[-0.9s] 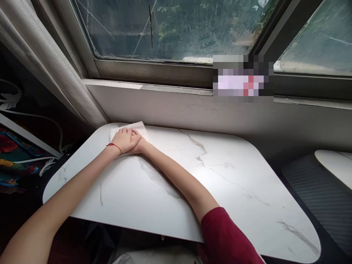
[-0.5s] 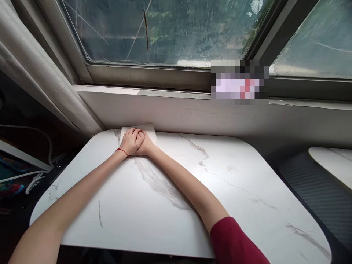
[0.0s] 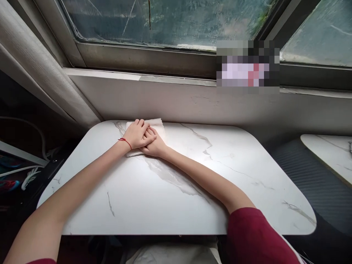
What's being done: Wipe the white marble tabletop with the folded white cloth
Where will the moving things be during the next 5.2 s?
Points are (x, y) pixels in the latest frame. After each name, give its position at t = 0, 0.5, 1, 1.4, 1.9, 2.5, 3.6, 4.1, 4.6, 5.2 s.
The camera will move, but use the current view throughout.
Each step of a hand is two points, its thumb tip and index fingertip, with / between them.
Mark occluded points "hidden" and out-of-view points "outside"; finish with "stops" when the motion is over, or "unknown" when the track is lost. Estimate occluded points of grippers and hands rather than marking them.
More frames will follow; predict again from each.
folded white cloth: (146, 136) (175, 173) (181, 168) (187, 141) (190, 133) (191, 133) (235, 199) (234, 171) (227, 140) (226, 137)
left hand: (155, 137)/(149, 130) (192, 179)/(182, 162) (198, 170)/(189, 160) (194, 139)/(190, 133) (193, 123)/(192, 124) (198, 126)/(191, 123) (238, 200)/(234, 171) (237, 170)/(236, 151) (227, 136)/(226, 126) (225, 133)/(224, 125)
right hand: (138, 144)/(135, 134) (170, 188)/(160, 170) (179, 180)/(167, 168) (182, 149)/(176, 139) (190, 132)/(185, 132) (190, 132)/(182, 130) (239, 202)/(236, 178) (240, 171)/(243, 152) (229, 138)/(229, 127) (229, 136)/(232, 123)

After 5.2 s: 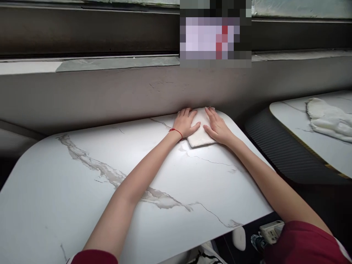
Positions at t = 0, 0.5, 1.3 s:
folded white cloth: (200, 127) (200, 127) (206, 137)
left hand: (198, 123)/(196, 113) (198, 123)/(196, 113) (207, 136)/(200, 121)
right hand: (203, 126)/(204, 109) (203, 126)/(200, 113) (210, 135)/(204, 122)

